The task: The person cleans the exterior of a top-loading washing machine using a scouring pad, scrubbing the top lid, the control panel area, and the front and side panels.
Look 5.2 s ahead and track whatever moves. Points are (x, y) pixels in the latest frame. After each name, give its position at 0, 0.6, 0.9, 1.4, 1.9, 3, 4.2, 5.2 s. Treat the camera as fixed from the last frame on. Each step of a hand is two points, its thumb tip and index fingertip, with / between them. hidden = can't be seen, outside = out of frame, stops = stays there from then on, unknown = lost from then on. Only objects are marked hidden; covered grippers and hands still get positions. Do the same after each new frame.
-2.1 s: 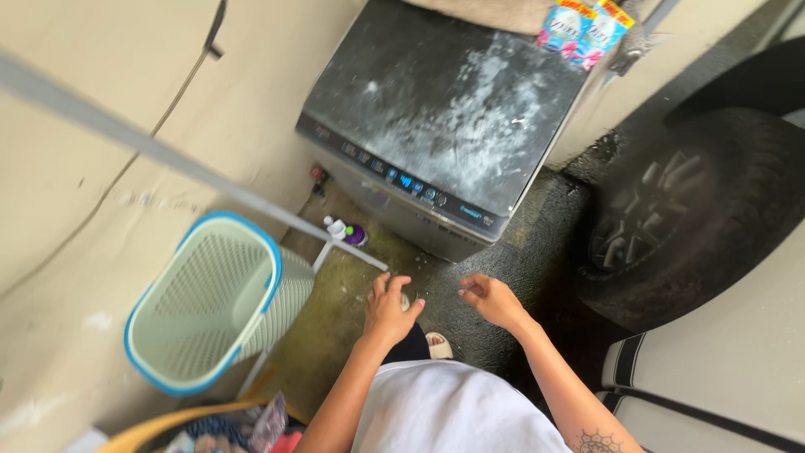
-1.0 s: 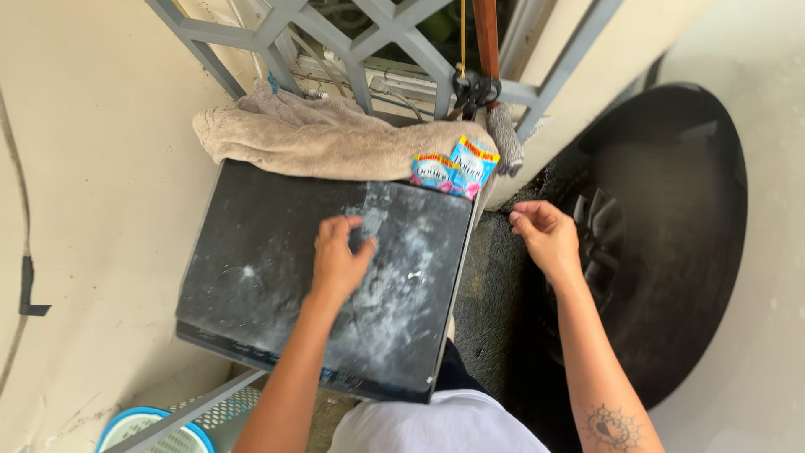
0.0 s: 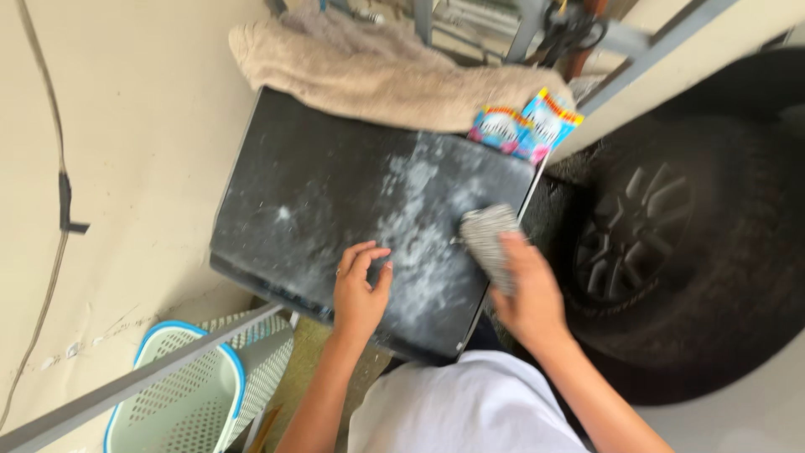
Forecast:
gray scouring pad: (493, 244) (393, 267) (264, 261) (233, 265) (233, 232) (297, 139) (460, 201) (273, 276)
left hand: (389, 264)/(387, 253) (280, 353)/(276, 343) (278, 340)/(270, 331) (278, 338)/(271, 332) (252, 278)/(222, 281) (269, 269)/(210, 258) (300, 265)/(233, 228) (231, 259)/(204, 251)
right hand: (498, 288)/(503, 236) (397, 285)/(389, 256) (285, 290)/(267, 266) (253, 286)/(230, 264) (245, 256)/(219, 238) (303, 171)/(286, 143) (458, 227)/(455, 200) (286, 299)/(266, 272)

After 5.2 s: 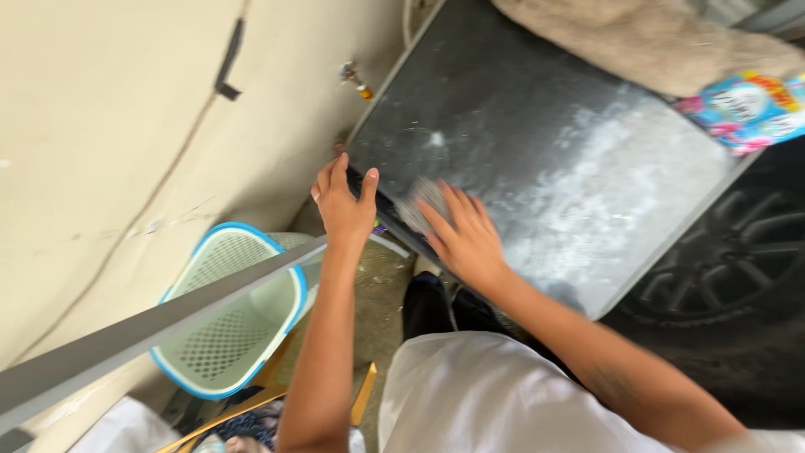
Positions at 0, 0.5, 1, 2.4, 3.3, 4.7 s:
gray scouring pad: (426, 208) (486, 260) (384, 23) (572, 172) (722, 192) (664, 223)
left hand: (374, 173)/(344, 154) (341, 195)/(314, 181) (379, 188)/(325, 187) (398, 180)/(332, 155) (711, 276)/(732, 232) (719, 267)/(737, 228)
right hand: (429, 237)/(422, 201) (485, 286)/(478, 250) (383, 59)/(371, 15) (559, 211)/(571, 169) (714, 206)/(717, 193) (664, 242)/(660, 228)

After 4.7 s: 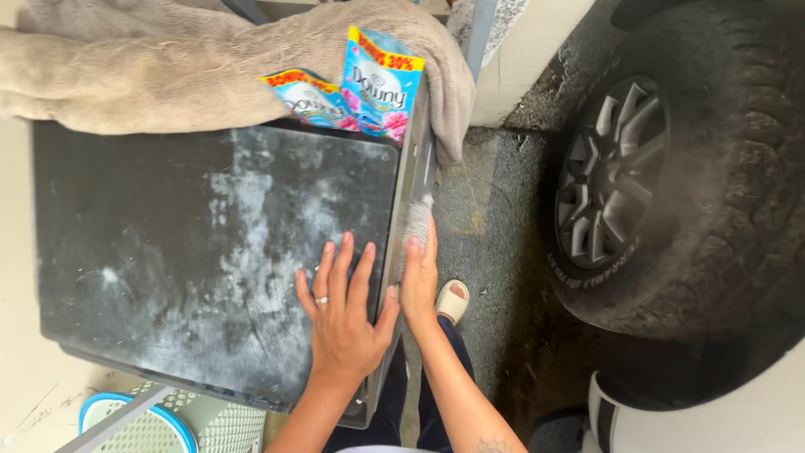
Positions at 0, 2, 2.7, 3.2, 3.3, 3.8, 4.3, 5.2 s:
gray scouring pad: (418, 224) (423, 218) (414, 268) (423, 262) (415, 287) (435, 220) (429, 252) (386, 366)
left hand: (394, 292)/(371, 247) (376, 365)/(392, 384) (376, 385)/(390, 392) (384, 409)/(377, 415) (384, 413)/(372, 421) (383, 370)/(382, 392) (368, 370)/(381, 392) (344, 387)/(341, 390)
right hand: (418, 249)/(428, 225) (421, 231)/(424, 213) (412, 281)/(416, 262) (420, 269)/(416, 260) (412, 293)/(410, 283) (432, 229)/(436, 213) (428, 264)/(434, 244) (385, 364)/(366, 372)

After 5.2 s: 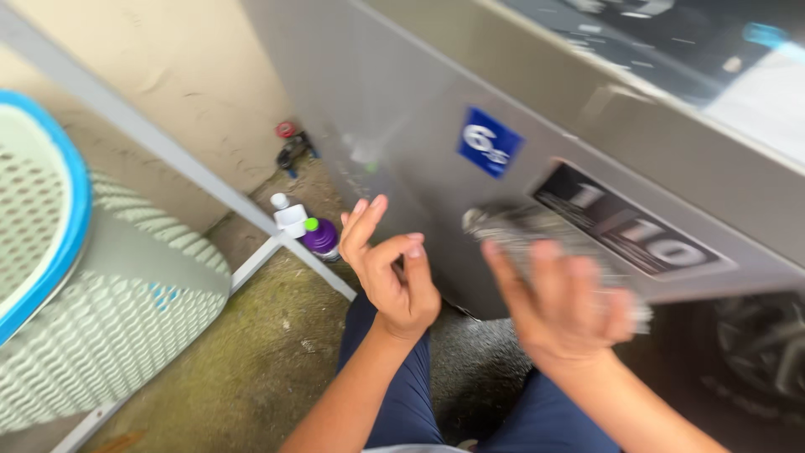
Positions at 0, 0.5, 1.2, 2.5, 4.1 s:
gray scouring pad: (553, 258) (382, 258) (385, 253) (322, 189) (471, 312)
left hand: (413, 242)/(413, 236) (320, 295)/(312, 291) (323, 317)/(306, 312) (350, 314)/(336, 307) (363, 267)/(356, 259)
right hand: (519, 273)/(504, 236) (392, 274)/(368, 248) (389, 277)/(373, 254) (333, 218)/(320, 194) (472, 333)/(448, 307)

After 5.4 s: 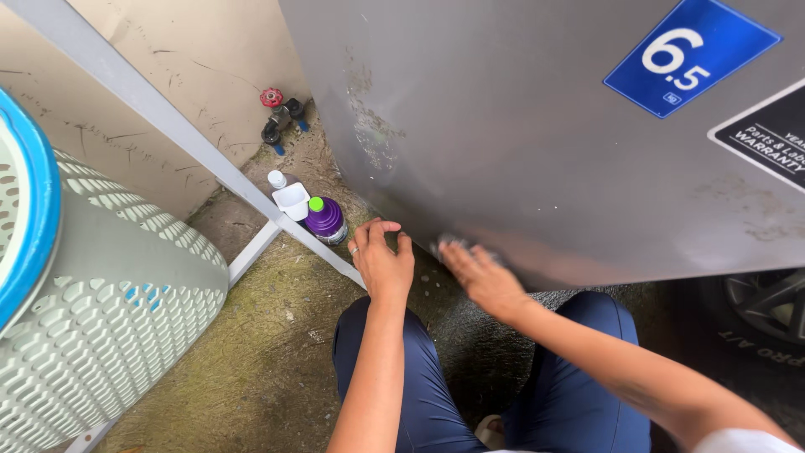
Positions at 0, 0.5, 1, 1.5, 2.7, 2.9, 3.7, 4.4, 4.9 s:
gray scouring pad: (463, 253) (478, 179) (432, 184) (408, 213) (376, 217) (425, 249) (486, 300) (725, 368) (590, 322)
left hand: (403, 236)/(396, 229) (399, 240)/(397, 232) (396, 246)/(393, 235) (404, 260)/(401, 243) (416, 303)/(416, 287) (413, 294)/(412, 277) (411, 268)/(411, 258) (706, 400)/(682, 350) (778, 365)/outside
right hand: (471, 273)/(452, 248) (478, 215)/(459, 186) (443, 203)/(423, 173) (414, 240)/(394, 212) (386, 241)/(376, 220) (431, 274)/(416, 255) (492, 325)/(483, 305) (738, 399)/(751, 354) (584, 333)/(592, 321)

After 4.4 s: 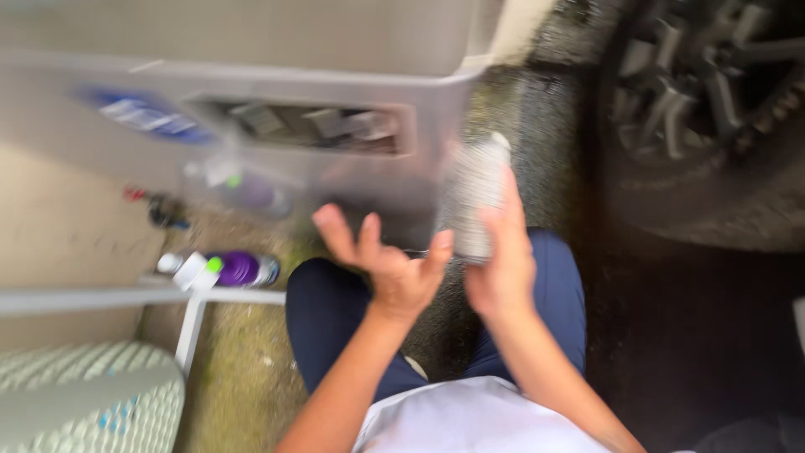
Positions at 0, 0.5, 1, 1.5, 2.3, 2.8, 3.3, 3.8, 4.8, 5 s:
gray scouring pad: (475, 198) (466, 209) (514, 115) (489, 121) (504, 47) outside outside outside outside outside
left hand: (443, 236)/(366, 216) (466, 179)/(404, 179) (448, 210)/(413, 160) (420, 194)/(390, 142) (403, 178)/(379, 135) outside outside outside unknown
right hand: (484, 218)/(496, 174) (463, 221)/(470, 207) (490, 176)/(536, 119) (458, 147)/(470, 130) (465, 80)/(449, 57) outside outside outside outside outside

